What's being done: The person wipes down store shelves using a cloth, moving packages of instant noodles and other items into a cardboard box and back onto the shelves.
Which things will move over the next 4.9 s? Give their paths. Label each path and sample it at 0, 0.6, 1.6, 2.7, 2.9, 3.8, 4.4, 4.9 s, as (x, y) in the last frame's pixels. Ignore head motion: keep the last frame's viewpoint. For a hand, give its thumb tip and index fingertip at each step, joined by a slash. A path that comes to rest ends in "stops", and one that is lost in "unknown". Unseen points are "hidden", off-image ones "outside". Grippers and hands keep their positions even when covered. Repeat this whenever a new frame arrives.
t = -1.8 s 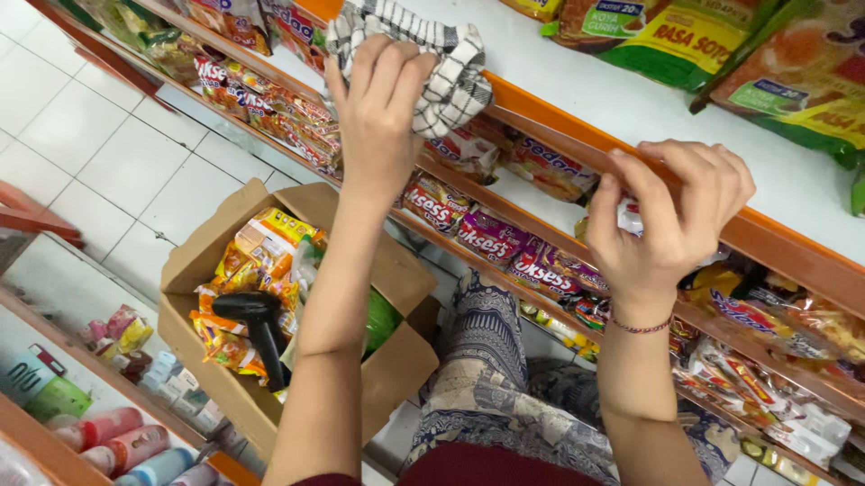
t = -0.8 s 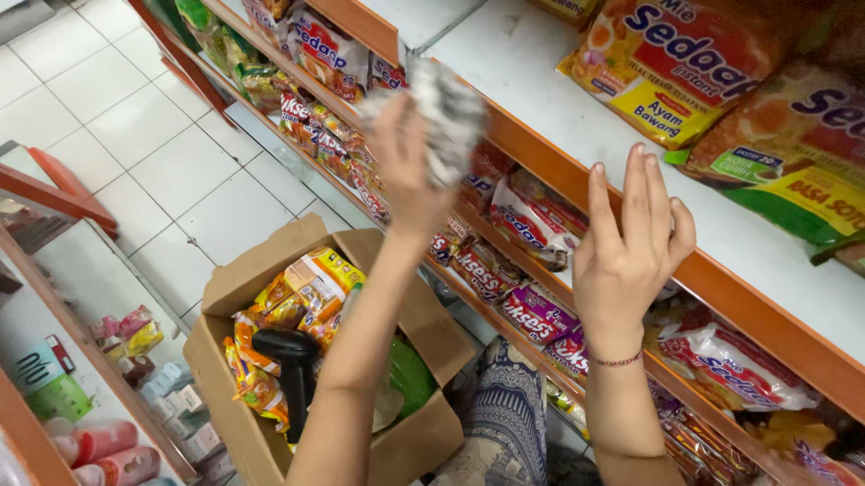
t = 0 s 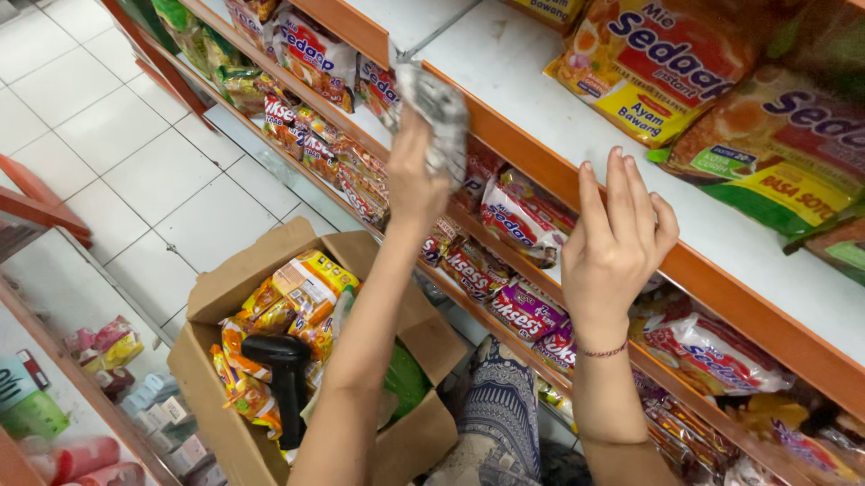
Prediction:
black and white checkered cloth: (432, 119) (453, 112) (499, 127) (716, 275) (782, 323) outside outside outside
left hand: (436, 155)/(430, 106) (468, 138)/(448, 85) (526, 173)/(521, 116) (743, 313)/(774, 278) (820, 360)/(862, 329) outside outside outside
right hand: (594, 205)/(588, 170) (597, 217)/(595, 174) (777, 323)/(781, 287) outside outside outside outside outside

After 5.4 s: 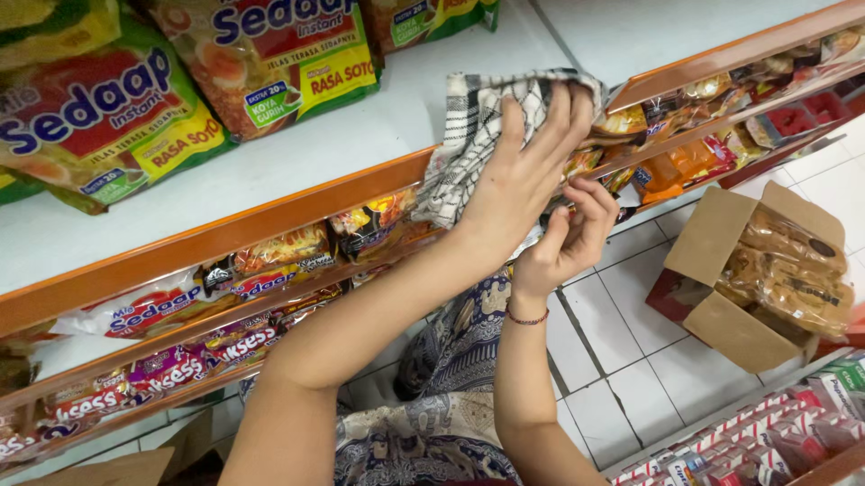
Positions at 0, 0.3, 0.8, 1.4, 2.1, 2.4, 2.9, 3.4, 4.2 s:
black and white checkered cloth: (497, 142) (426, 171) (506, 133) (488, 149) (405, 300) (280, 390) outside outside outside
left hand: (537, 166)/(553, 104) (476, 211)/(488, 148) (536, 179)/(572, 115) (523, 195)/(547, 137) (408, 348)/(360, 283) (273, 439)/(214, 398) outside outside outside
right hand: (564, 208)/(565, 193) (567, 208)/(572, 192) (573, 208)/(576, 195) (581, 214)/(582, 202) (460, 310)/(429, 250) (305, 383)/(301, 328) outside outside outside

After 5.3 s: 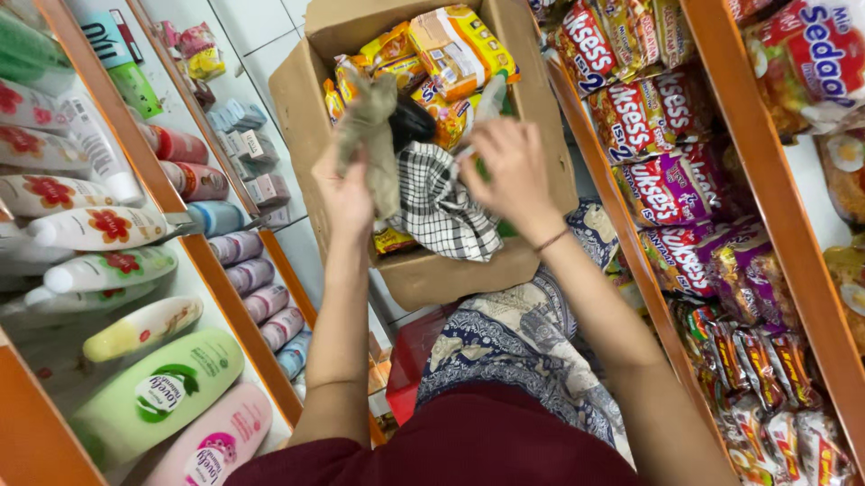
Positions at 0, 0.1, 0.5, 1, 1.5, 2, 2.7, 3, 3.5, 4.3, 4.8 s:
black and white checkered cloth: (443, 200) (443, 200) (458, 227) (405, 58) (431, 88) (389, 79) (483, 75) stops
olive green cloth: (370, 135) (405, 125) (421, 168) (326, 50) (350, 111) (341, 66) (292, 104) (296, 112) (385, 77) (508, 125) (690, 195)
green spray bottle: (489, 115) (489, 115) (498, 178) (510, 163) (513, 158) (418, 121) (385, 119) (394, 124) (565, 168) stops
yellow Mie Sedaap noodle packet: (459, 50) (459, 50) (459, 50) (459, 50) (459, 50) (459, 50) (459, 50) (470, 98) (510, 136) (591, 184) (711, 270)
left hand: (364, 146)/(362, 119) (392, 168)/(404, 130) (443, 234)/(463, 184) (360, 85)/(357, 38) (412, 91)/(400, 73) (358, 87)/(353, 76) (328, 116)/(268, 101) (330, 132)/(274, 124) (403, 139)/(391, 118) (510, 177)/(512, 135) (711, 293)/(771, 253)
right hand: (463, 160)/(468, 144) (481, 136)/(492, 115) (479, 153)/(506, 100) (511, 148)/(531, 99) (514, 159)/(533, 109) (430, 162)/(410, 128) (469, 93)/(471, 57) (490, 140)/(484, 114) (553, 149)/(555, 149) (671, 174)/(663, 189) (718, 294)/(726, 229)

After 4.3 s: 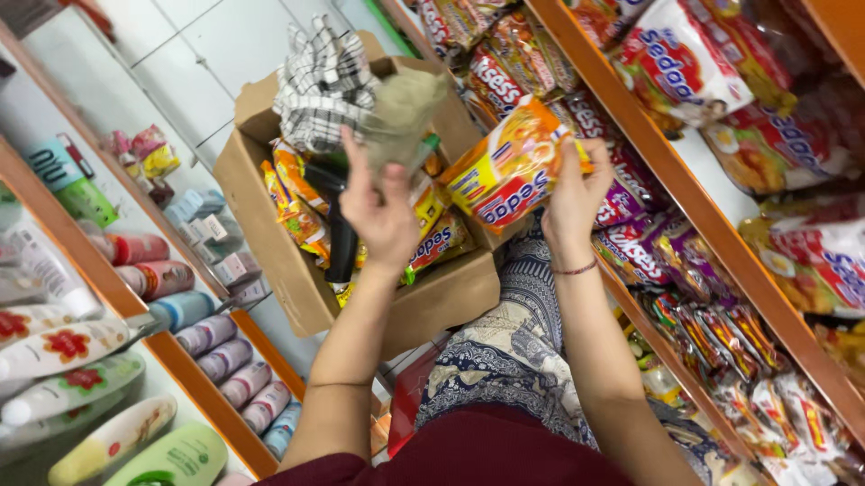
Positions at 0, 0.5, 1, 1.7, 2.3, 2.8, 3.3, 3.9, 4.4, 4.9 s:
olive green cloth: (403, 119) (593, 156) (655, 158) (685, 150) (634, 160) (603, 210) (500, 244) (531, 248) (507, 142) (454, 191)
yellow Mie Sedaap noodle packet: (511, 165) (703, 250) (819, 249) outside (816, 283) (760, 242) (716, 211) (647, 205) (575, 233) (579, 166)
left hand: (410, 163)/(401, 124) (603, 231)/(637, 182) (624, 234)/(650, 172) (637, 225)/(665, 157) (642, 216)/(667, 162) (613, 279)/(635, 231) (495, 247)/(509, 212) (517, 281)/(544, 266) (539, 192)/(521, 133) (465, 227)/(469, 195)
right hand: (571, 140)/(568, 155) (619, 234)/(617, 176) (623, 193)/(628, 161) (640, 182)/(643, 145) (673, 181)/(616, 154) (624, 199)/(586, 169) (741, 188)/(696, 135) (614, 177)/(579, 152) (548, 196)/(515, 176) (657, 140)/(609, 107)

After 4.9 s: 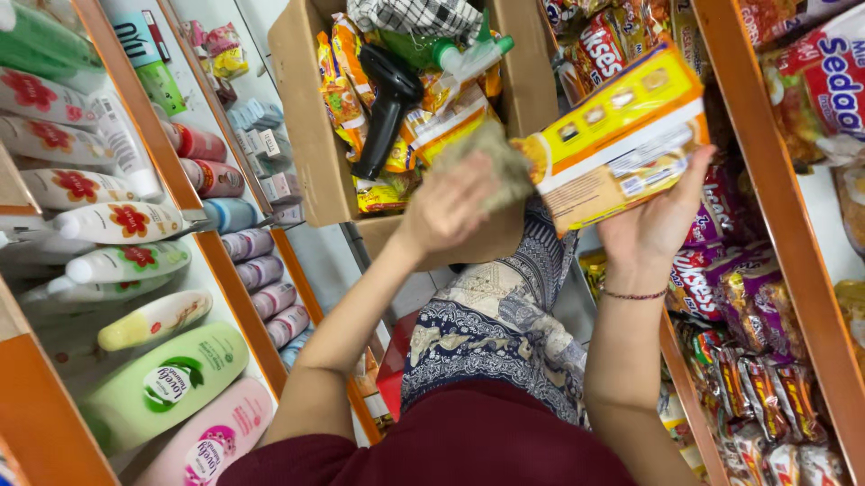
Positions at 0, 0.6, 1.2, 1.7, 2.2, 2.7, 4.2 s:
black and white checkered cloth: (416, 16) (405, 2) (544, 130) (585, 180) (501, 216) (534, 271) (470, 152)
olive green cloth: (484, 165) (428, 192) stops
yellow Mie Sedaap noodle packet: (615, 138) (536, 159) hidden hidden (629, 188) (624, 195) (610, 206)
left hand: (489, 205)/(499, 173) (410, 54)/outside (515, 260)/(534, 175) (570, 266)/(562, 180) (495, 233)/(503, 219) (552, 268)/(553, 232) (483, 210)/(474, 135)
right hand: (712, 147)/(667, 104) (608, 152)/(570, 124) (602, 139)/(555, 116) (654, 199)/(604, 166) (745, 221)/(688, 163) (628, 210)/(682, 162) (696, 195)/(646, 149)

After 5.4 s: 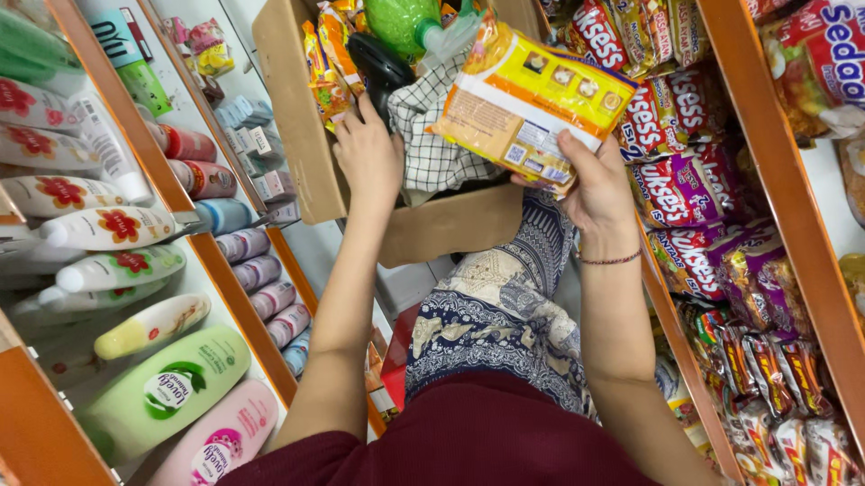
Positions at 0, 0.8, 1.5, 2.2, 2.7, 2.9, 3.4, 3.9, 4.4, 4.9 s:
yellow Mie Sedaap noodle packet: (530, 105) (552, 81) (572, 72) (568, 122) (616, 161) (686, 169) outside outside outside hidden
black handheld barcode scanner: (378, 74) (464, 163) (521, 216) (390, 106) (406, 140) stops
left hand: (389, 138)/(359, 89) (475, 220)/(463, 194) (515, 271)/(506, 206) (428, 149)/(394, 108) (589, 230)/(584, 169) (616, 236)/(625, 169) outside outside outside (613, 4)/outside
right hand: (564, 132)/(550, 107) (575, 108)/(566, 84) (595, 102)/(589, 76) (566, 159)/(581, 135) (641, 263)/(711, 202) (776, 242)/outside outside outside outside outside

